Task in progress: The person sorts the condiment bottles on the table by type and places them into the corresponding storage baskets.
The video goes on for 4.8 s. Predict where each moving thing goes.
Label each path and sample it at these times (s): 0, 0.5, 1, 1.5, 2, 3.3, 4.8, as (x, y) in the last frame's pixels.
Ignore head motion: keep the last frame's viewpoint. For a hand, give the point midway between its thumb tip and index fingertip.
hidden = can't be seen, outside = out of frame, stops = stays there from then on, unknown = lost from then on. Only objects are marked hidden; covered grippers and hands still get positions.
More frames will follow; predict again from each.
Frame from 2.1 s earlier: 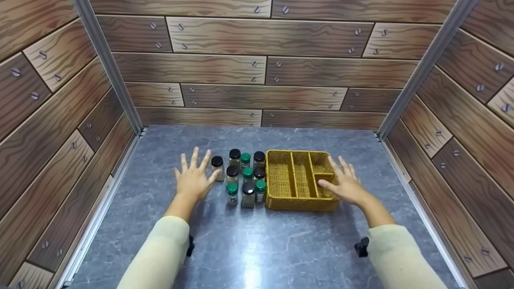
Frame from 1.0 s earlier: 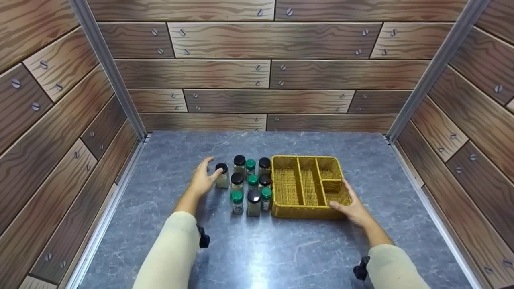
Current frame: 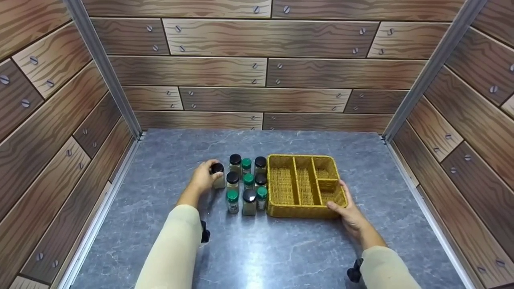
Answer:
black-capped jar of pale seasoning: (218, 176) (216, 180) (210, 179) (222, 163) (247, 159) (289, 162) (303, 166)
left hand: (229, 172) (227, 175) (222, 172) (233, 156) (259, 150) (300, 155) (312, 162)

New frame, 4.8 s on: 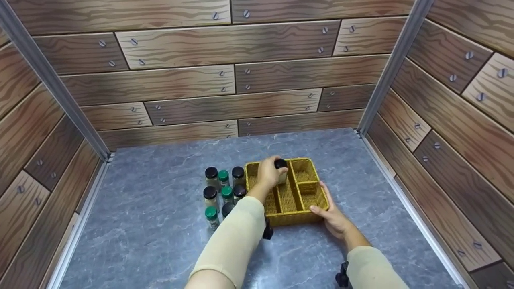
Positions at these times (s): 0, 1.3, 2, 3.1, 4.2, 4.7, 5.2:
left hand: (291, 165) (289, 164) (291, 177) (249, 197) (224, 210) (224, 211) (218, 206)

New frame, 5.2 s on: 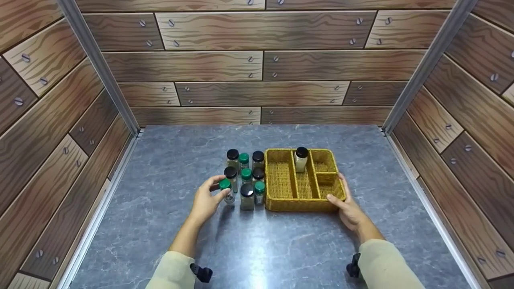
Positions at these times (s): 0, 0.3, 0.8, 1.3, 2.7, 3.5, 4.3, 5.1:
green-capped spice bottle: (227, 191) (227, 186) (243, 180) (269, 178) (325, 174) (323, 179) stops
left hand: (236, 186) (237, 181) (253, 174) (278, 173) (333, 170) (333, 176) (333, 177) (326, 171)

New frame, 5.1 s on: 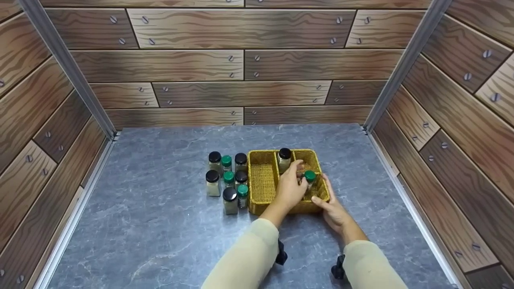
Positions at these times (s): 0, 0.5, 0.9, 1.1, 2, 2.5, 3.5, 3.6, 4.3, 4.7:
left hand: (310, 172) (307, 182) (277, 183) (262, 186) (242, 194) (241, 195) (243, 197) (243, 197) (242, 199) (252, 194)

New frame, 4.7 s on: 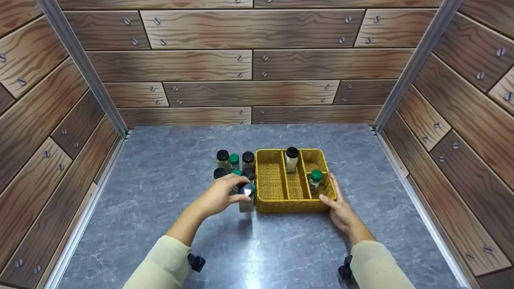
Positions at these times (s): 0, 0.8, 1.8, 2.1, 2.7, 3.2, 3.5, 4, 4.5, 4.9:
black-capped jar of dark seasoning: (247, 197) (259, 182) (269, 165) (269, 163) stops
left hand: (259, 192) (271, 177) (282, 162) (282, 159) (281, 156) (280, 154) (279, 150) (270, 148) (266, 167) (263, 182)

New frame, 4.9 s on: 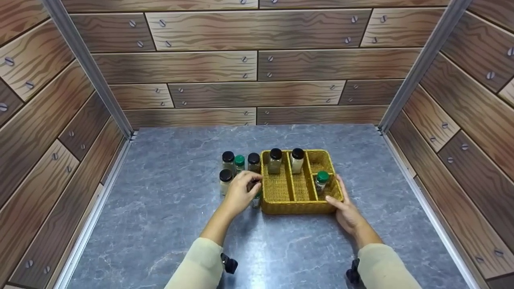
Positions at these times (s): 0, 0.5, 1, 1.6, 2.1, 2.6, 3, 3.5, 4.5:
green-capped spice bottle: (257, 199) (257, 199) (256, 197) (255, 198) (258, 195) (270, 177) (290, 166) (307, 159) (318, 155)
left hand: (269, 184) (267, 191) (268, 192) (267, 195) (271, 189) (286, 172) (303, 161) (318, 154) (329, 151)

